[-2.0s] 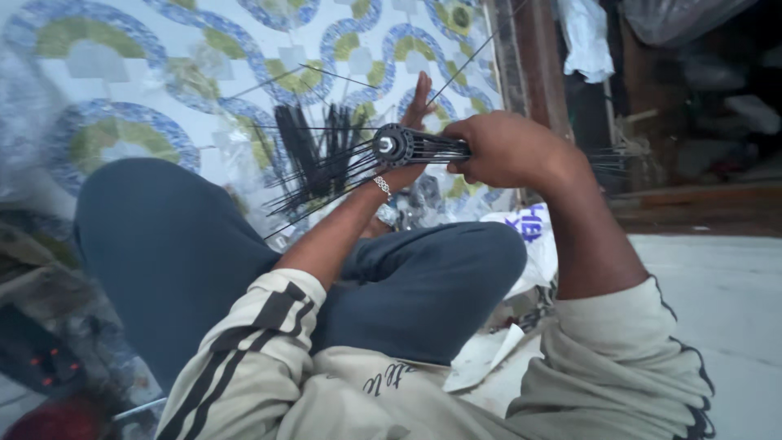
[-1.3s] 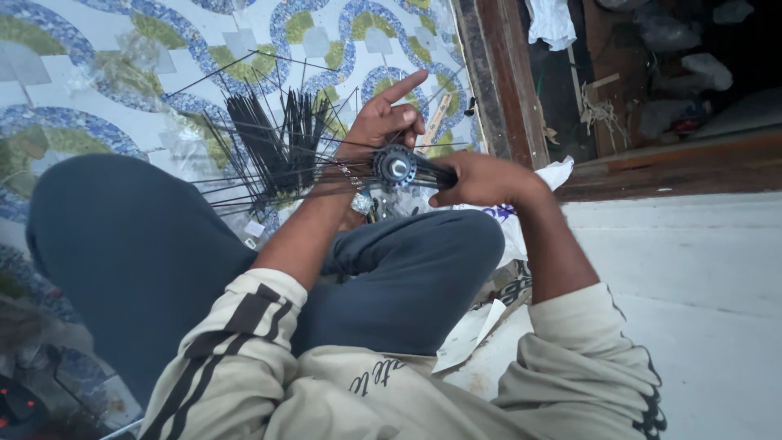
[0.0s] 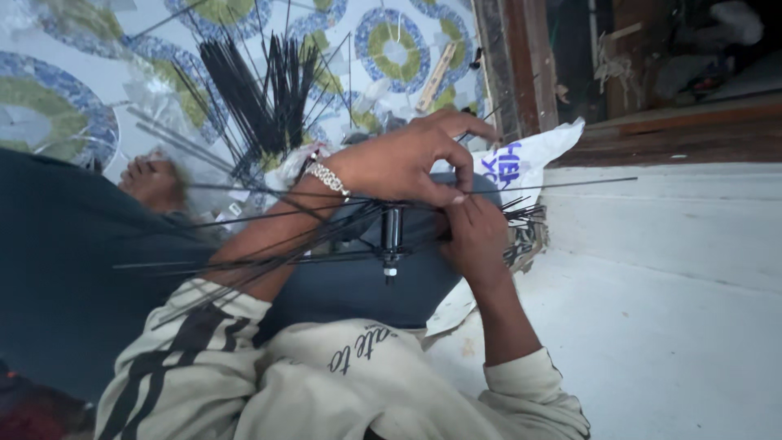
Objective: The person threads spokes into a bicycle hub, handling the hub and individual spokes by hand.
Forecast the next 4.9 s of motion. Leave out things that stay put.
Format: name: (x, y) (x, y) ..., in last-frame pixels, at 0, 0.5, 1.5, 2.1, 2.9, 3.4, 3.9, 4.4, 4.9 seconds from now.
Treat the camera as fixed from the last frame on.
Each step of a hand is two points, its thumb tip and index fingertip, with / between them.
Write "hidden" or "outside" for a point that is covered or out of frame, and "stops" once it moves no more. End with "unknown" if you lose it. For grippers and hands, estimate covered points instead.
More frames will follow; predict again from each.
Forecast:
black bicycle hub threaded with spokes: (392, 232) (389, 220) (436, 108) (427, 80) outside (130, 18) outside (30, 7) outside
left hand: (458, 200)/(456, 191) (445, 165)/(457, 156) (335, 65)/(300, 34) (332, 83)/(359, 40) unknown
right hand: (445, 220)/(446, 197) (438, 222)/(437, 198) (486, 153)/(495, 127) (487, 126)/(492, 91) (322, 102)/(333, 72) (248, 74)/(251, 58) outside (177, 50)/(163, 41) (316, 89)/(319, 67)

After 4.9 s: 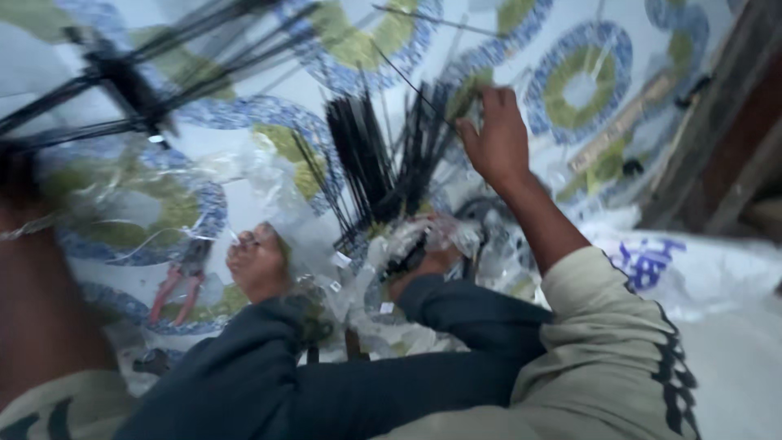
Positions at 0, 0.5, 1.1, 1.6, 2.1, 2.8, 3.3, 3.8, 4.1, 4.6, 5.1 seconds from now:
bare black bicycle hub: (409, 255) (409, 255) (406, 263) (244, 226) (254, 217) (269, 231) (261, 260) outside outside outside outside
handful of black spokes: hidden hidden hidden (370, 107) (342, 127) (408, 174) (448, 151) (510, 264) (469, 390) (539, 401) (689, 371)
right hand: (457, 124)/(471, 94) (442, 239)/(456, 237) (379, 257)/(408, 231) (349, 145)/(371, 119) (350, 149)/(362, 131) (396, 177)/(395, 170) (445, 143)/(444, 135) (502, 291)/(623, 203) (470, 376)/(468, 368) (507, 409)/(476, 388) (629, 352)/(625, 341)

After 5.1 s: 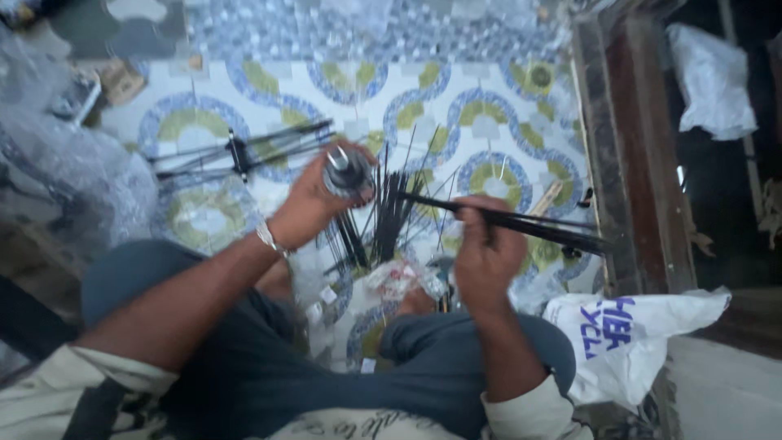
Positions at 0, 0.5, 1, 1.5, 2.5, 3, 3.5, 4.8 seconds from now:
bare black bicycle hub: (346, 175) (356, 176) (370, 191) (373, 193) (372, 185) (376, 192) (381, 193) (384, 198)
handful of black spokes: (503, 220) (511, 250) (509, 250) (507, 248) (484, 235) (512, 252) (504, 237) (510, 260)
left hand: (371, 201)/(365, 165) (366, 199)/(370, 165) (375, 213)/(381, 178) (378, 212)/(380, 180) (376, 216)/(400, 167) (388, 217)/(405, 165) (372, 218)/(397, 159) (378, 220)/(398, 177)
right hand: (466, 211)/(462, 206) (472, 238)/(490, 228) (467, 233)/(486, 224) (466, 234)/(484, 223) (447, 217)/(452, 210) (475, 236)/(490, 230) (468, 227)/(479, 221) (474, 243)/(486, 237)

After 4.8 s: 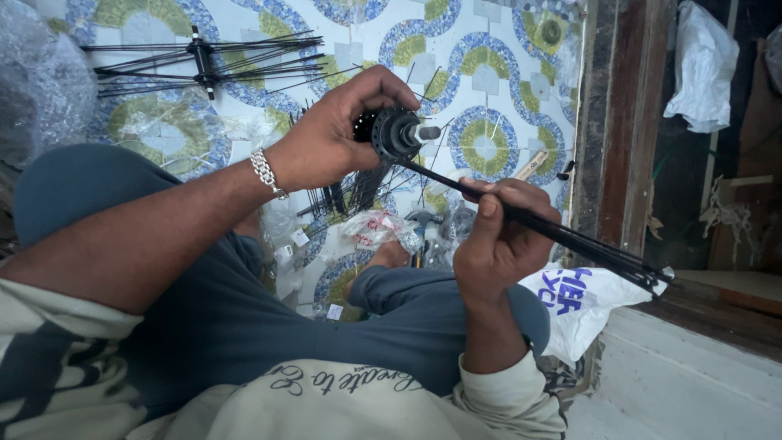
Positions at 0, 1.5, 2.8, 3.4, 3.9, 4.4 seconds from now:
bare black bicycle hub: (391, 133) (395, 150) (406, 138) (400, 128) (409, 131) (402, 129)
handful of black spokes: (528, 220) (503, 210) (419, 181) (478, 185) (425, 172) (641, 260)
left hand: (379, 158)/(413, 108) (385, 172)/(424, 117) (396, 164)/(430, 99) (391, 154)/(423, 86) (400, 157)/(431, 87) (388, 151)/(418, 106)
right hand: (490, 196)/(505, 192) (455, 183)/(460, 176) (403, 181)/(401, 174) (454, 182)/(457, 169) (405, 172)/(409, 160) (633, 228)/(644, 231)

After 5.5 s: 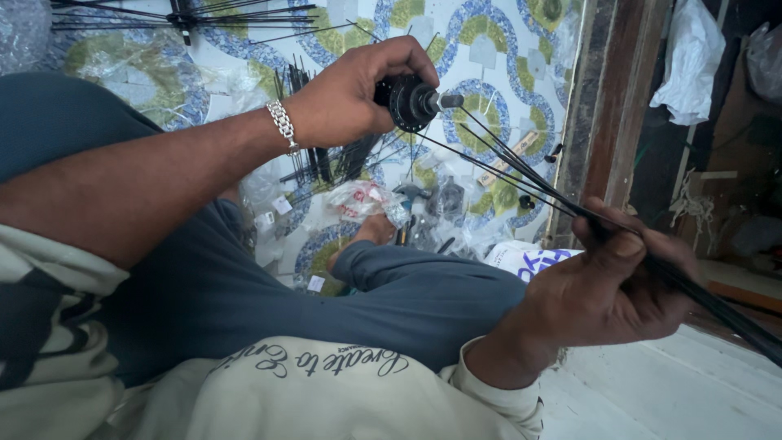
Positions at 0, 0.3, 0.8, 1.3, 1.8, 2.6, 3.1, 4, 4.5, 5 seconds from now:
bare black bicycle hub: (407, 101) (408, 104) (410, 111) (402, 104) (397, 108) (396, 142) (397, 141) (389, 135) stops
handful of black spokes: (623, 242) (622, 242) (595, 230) (603, 256) (626, 241) (596, 201) (624, 186) (610, 180) stops
left hand: (393, 122)/(428, 85) (394, 125)/(429, 88) (396, 132)/(432, 96) (392, 128)/(423, 79) (377, 134)/(421, 79) (379, 157)/(421, 126) (380, 160)/(421, 126) (375, 157)/(411, 120) stops
right hand: (636, 234)/(646, 231) (634, 230)/(640, 231) (552, 195)/(568, 185) (724, 340)/(740, 329) (699, 315)/(730, 309) (653, 275)/(673, 254) (657, 256)/(675, 238) (657, 257)/(674, 242) (653, 256)/(669, 244) (654, 252)/(665, 240)

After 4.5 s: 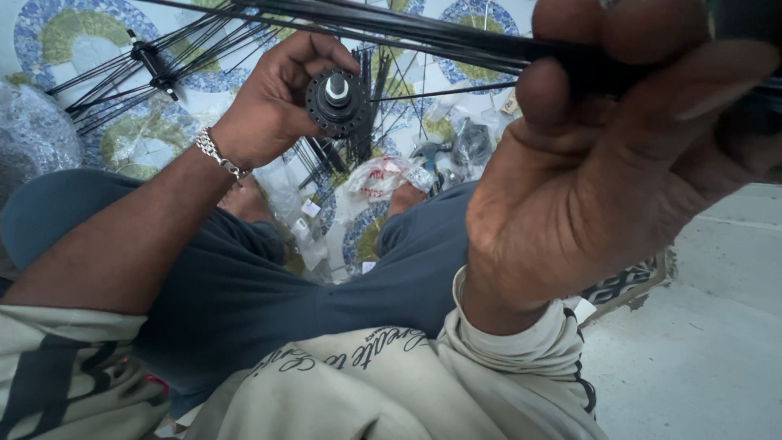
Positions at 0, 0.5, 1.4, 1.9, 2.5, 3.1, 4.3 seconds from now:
bare black bicycle hub: (336, 101) (338, 103) (341, 109) (341, 108) (345, 110) (342, 106) (270, 31)
handful of black spokes: (538, 54) (537, 52) (536, 53) (537, 40) (530, 41) (521, 47) (515, 81)
left hand: (342, 128)/(349, 72) (341, 128)/(350, 78) (342, 132)/(354, 84) (341, 132)/(355, 82) (345, 135)/(359, 83) (347, 130)/(358, 77) (291, 60)/outside
right hand: (635, 125)/(654, 100) (636, 119)/(647, 96) (633, 111)/(644, 93) (629, 114)/(636, 102) (626, 102)/(634, 95) (623, 105)/(628, 104) (505, 75)/(506, 67)

